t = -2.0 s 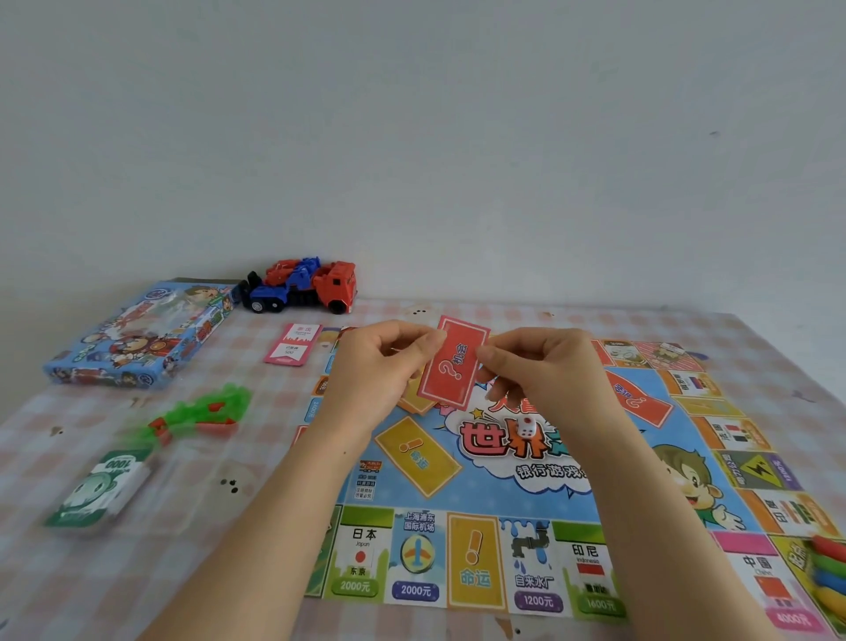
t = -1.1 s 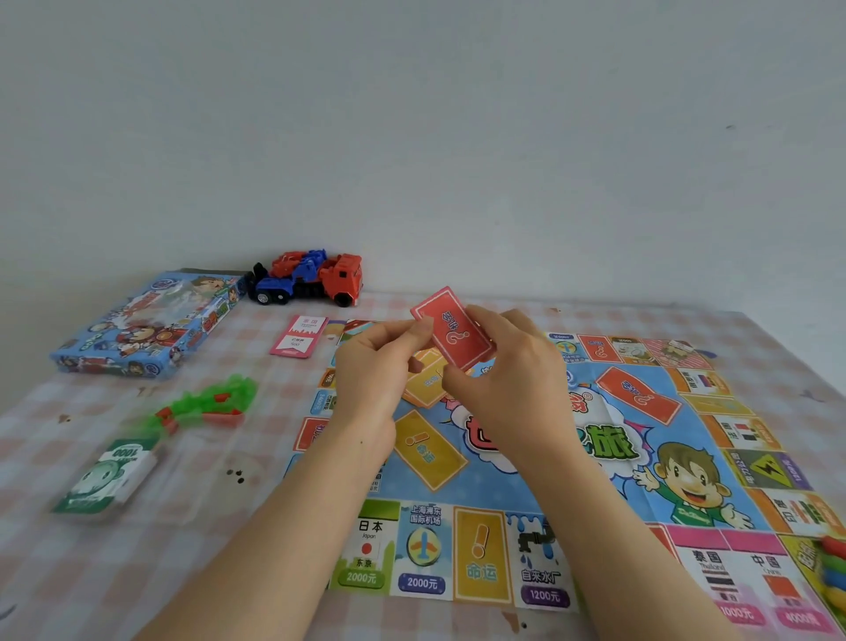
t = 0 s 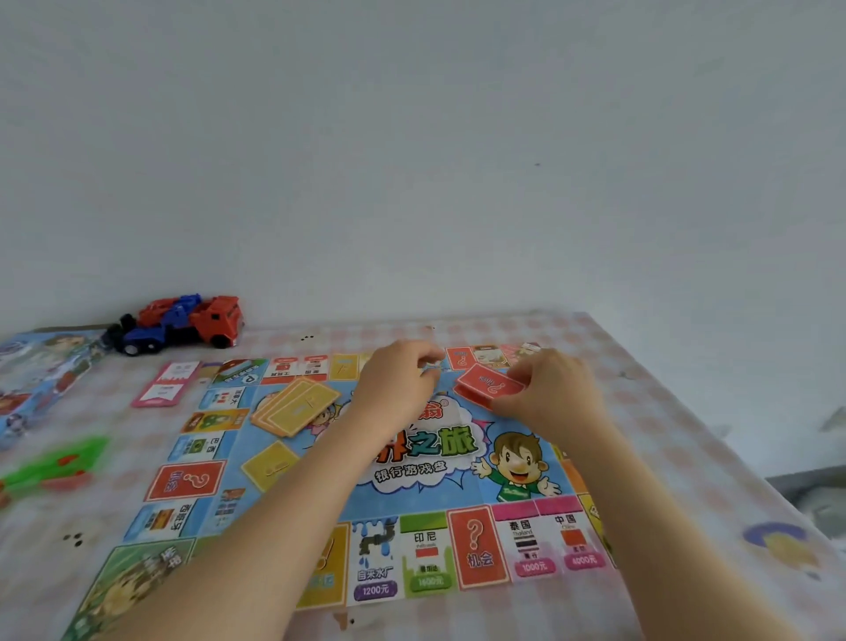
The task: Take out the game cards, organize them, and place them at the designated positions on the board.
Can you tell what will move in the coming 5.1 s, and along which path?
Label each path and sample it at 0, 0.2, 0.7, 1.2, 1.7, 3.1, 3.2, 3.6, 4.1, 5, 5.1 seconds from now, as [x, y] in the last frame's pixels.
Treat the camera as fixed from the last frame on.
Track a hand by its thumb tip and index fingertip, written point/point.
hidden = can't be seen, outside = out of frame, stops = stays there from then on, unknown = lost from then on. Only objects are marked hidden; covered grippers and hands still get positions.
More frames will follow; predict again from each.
stack of yellow exclamation-mark cards: [295, 406] [295, 406] [295, 406] [295, 406] [295, 406] [295, 405] [295, 403] [293, 389] [305, 394] [309, 378] [308, 378]
left hand: [437, 366]/[446, 347] [443, 379]/[458, 362] [441, 382]/[466, 375] [439, 387]/[467, 374] [436, 367]/[453, 343] [317, 420]/[282, 393] [316, 422]/[287, 396] [299, 399]/[293, 387] [301, 398]/[293, 383] [269, 353]/[278, 359] [277, 362]/[283, 356]
right hand: [488, 396]/[508, 399] [491, 406]/[505, 400] [483, 408]/[500, 393] [478, 407]/[502, 383] [491, 362]/[508, 348] [330, 385]/[312, 354] [331, 384]/[315, 355] [320, 351]/[319, 345] [329, 355]/[326, 372] [336, 354]/[328, 360] [337, 354]/[329, 360]

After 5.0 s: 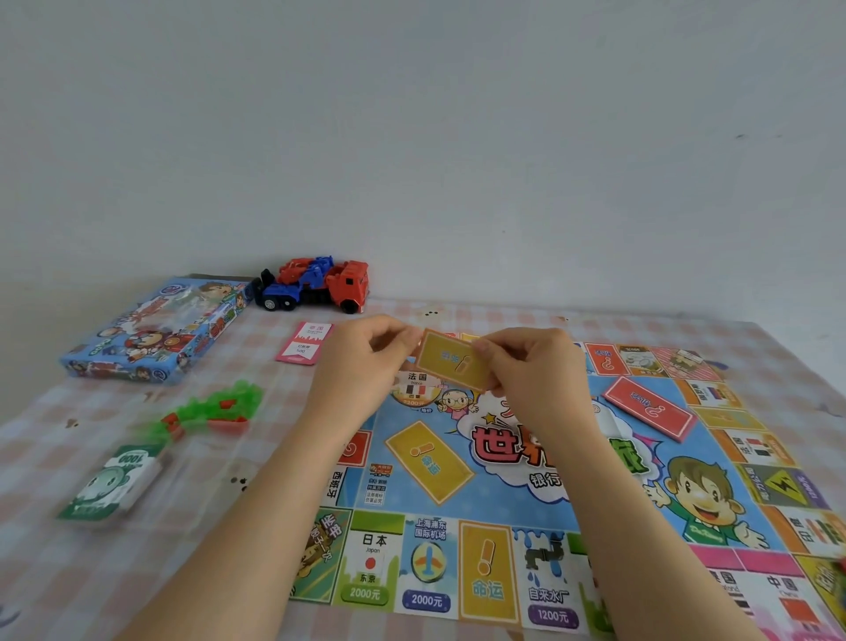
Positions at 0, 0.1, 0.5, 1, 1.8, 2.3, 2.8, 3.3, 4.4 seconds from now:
stack of yellow exclamation-mark cards: [456, 359] [456, 359] [451, 355] [441, 351] [434, 355] [453, 356] [439, 447] [429, 457] [428, 460]
left hand: [415, 326]/[421, 333] [423, 337]/[427, 332] [423, 337]/[425, 328] [408, 336]/[407, 326] [433, 329]/[437, 325] [438, 342]/[436, 344] [414, 351]/[406, 359] [407, 422]/[396, 416] [408, 416]/[397, 414]
right hand: [485, 336]/[472, 342] [485, 337]/[474, 342] [482, 335]/[469, 341] [472, 332]/[464, 350] [469, 339]/[465, 334] [475, 336]/[473, 338] [443, 408]/[443, 414] [428, 415]/[422, 415] [435, 400]/[438, 411]

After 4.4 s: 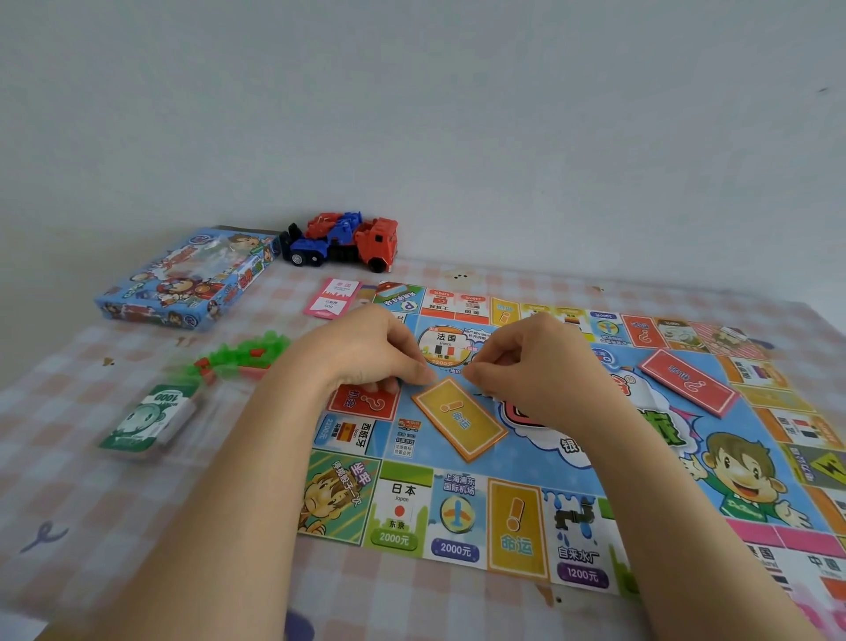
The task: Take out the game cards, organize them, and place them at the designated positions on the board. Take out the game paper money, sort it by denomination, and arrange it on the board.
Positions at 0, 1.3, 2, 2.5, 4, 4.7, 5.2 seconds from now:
clear plastic tray with green and red pieces: [217, 389] [211, 392] [272, 345] [362, 320] [364, 334] [363, 337] [367, 320]
stack of multicolored game money: [151, 418] [138, 420] [208, 380] [337, 362] [352, 375] [342, 373] [347, 367]
left hand: [437, 376]/[426, 373] [187, 328]/[179, 320] [237, 319]/[259, 348] [340, 312]/[359, 334] [337, 321]/[360, 337] [337, 318]/[350, 334] [332, 318]/[350, 330]
right hand: [466, 360]/[468, 372] [248, 375]/[281, 320] [345, 343]/[340, 285] [354, 326]/[355, 312] [352, 400]/[368, 324] [385, 310]/[398, 294] [354, 389]/[353, 332]

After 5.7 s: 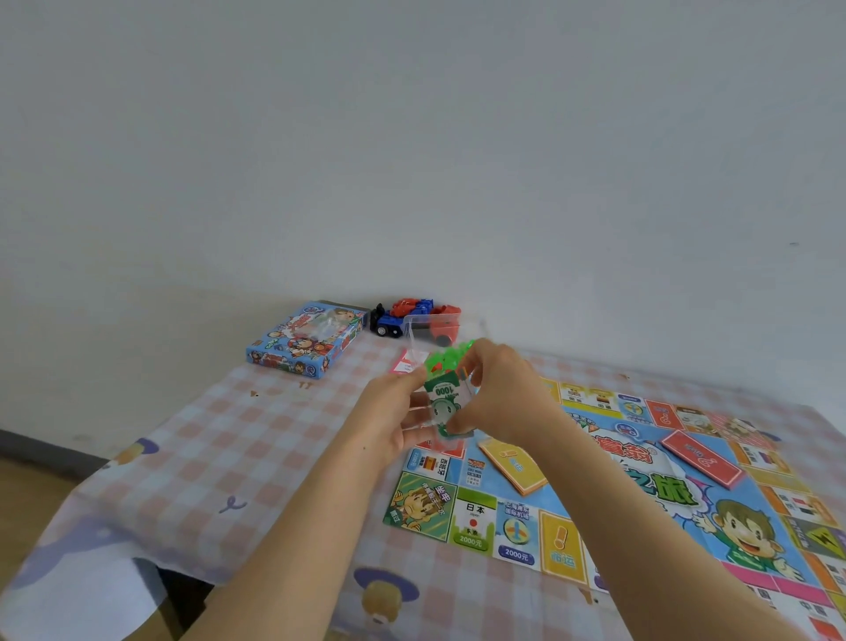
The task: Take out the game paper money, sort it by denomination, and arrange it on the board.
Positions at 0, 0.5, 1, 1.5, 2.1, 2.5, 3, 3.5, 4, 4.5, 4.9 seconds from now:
clear plastic tray with green and red pieces: [452, 374] [456, 378] [400, 379] [352, 425] [366, 423] [367, 424] [375, 418] [378, 419] [371, 417] [364, 416] [364, 416]
stack of multicolored game money: [447, 403] [484, 355] [490, 354] [468, 372] [453, 386] [472, 387] [479, 388] [482, 387] [479, 383] [585, 394] [639, 486]
left hand: [427, 373]/[438, 383] [423, 371]/[437, 378] [376, 371]/[387, 370] [320, 379]/[326, 401] [324, 379]/[316, 378] [331, 377]/[349, 366] [392, 412]/[389, 408] [384, 415]/[397, 412] [418, 379]/[431, 356] [567, 409]/[572, 396] [625, 476]/[626, 463]
right hand: [441, 428]/[457, 373] [466, 369]/[474, 353] [475, 365]/[486, 348] [452, 382]/[463, 368] [437, 399]/[447, 385] [459, 395]/[470, 383] [463, 395]/[474, 385] [466, 397]/[478, 386] [463, 396]/[474, 382] [568, 412]/[574, 399] [647, 446]/[655, 473]

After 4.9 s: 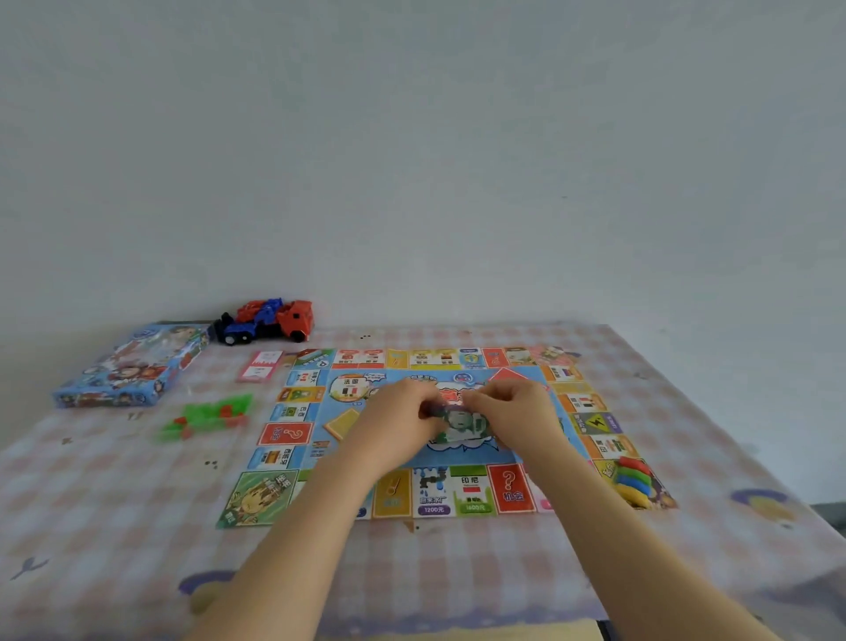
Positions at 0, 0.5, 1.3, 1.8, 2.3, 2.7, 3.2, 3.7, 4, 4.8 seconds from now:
stack of multicolored game money: [459, 422] [457, 427] [453, 428] [452, 428] [457, 405] [417, 398] [411, 370] [418, 350] [425, 347] [405, 348]
left hand: [447, 417]/[450, 406] [457, 413]/[452, 399] [441, 408]/[439, 408] [439, 407]/[437, 409] [361, 378]/[366, 366] [314, 422]/[311, 404] [348, 366]/[354, 358] [412, 353]/[415, 350] [419, 348]/[423, 344] [402, 345]/[408, 344]
right hand: [459, 387]/[467, 407] [466, 390]/[465, 413] [465, 394]/[463, 405] [460, 396]/[463, 413] [470, 405]/[469, 394] [427, 395]/[427, 389] [417, 376]/[426, 372] [434, 343]/[437, 348] [442, 336]/[441, 338] [421, 335]/[421, 340]

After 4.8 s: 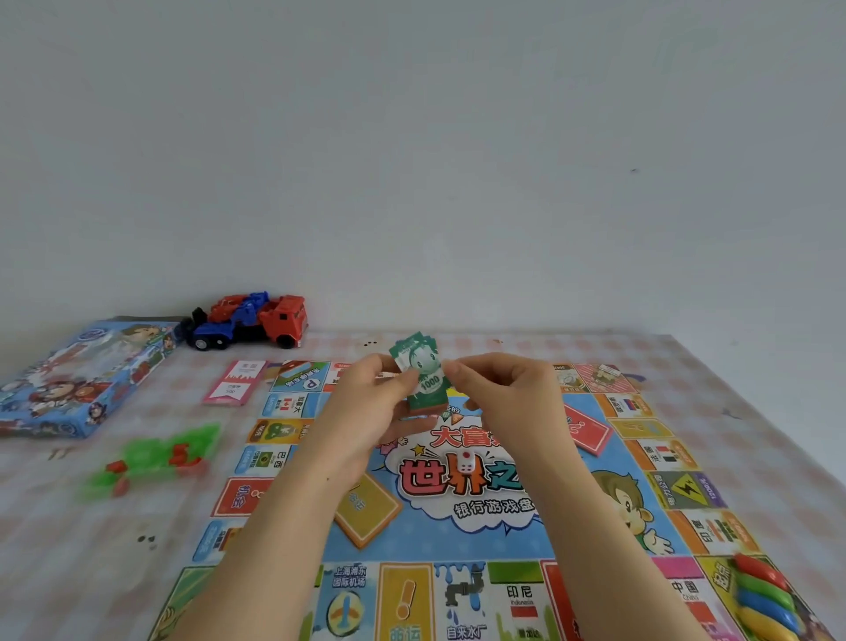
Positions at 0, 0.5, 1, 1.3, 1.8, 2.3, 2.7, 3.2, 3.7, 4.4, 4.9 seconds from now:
stack of multicolored game money: [422, 373] [429, 381] [427, 379] [425, 379] [419, 378] [418, 377] [415, 376] [408, 377] [383, 372] [389, 373] [384, 387]
green game banknotes: hidden hidden hidden hidden hidden hidden hidden [443, 378] [450, 381] [450, 385] [480, 382]
left hand: [418, 368]/[425, 365] [435, 385]/[432, 368] [440, 390]/[430, 363] [442, 390]/[426, 365] [439, 388]/[415, 359] [430, 378]/[419, 361] [434, 389]/[416, 364] [431, 387]/[416, 369] [430, 382]/[416, 367] [437, 393]/[423, 371] [404, 383]/[411, 377]
right hand: [446, 357]/[445, 365] [450, 373]/[456, 371] [456, 372]/[462, 381] [452, 373]/[456, 386] [457, 375]/[462, 383] [453, 378]/[458, 383] [450, 379]/[452, 382] [450, 380]/[452, 383] [450, 381]/[457, 393] [454, 381]/[455, 379] [479, 372]/[493, 361]

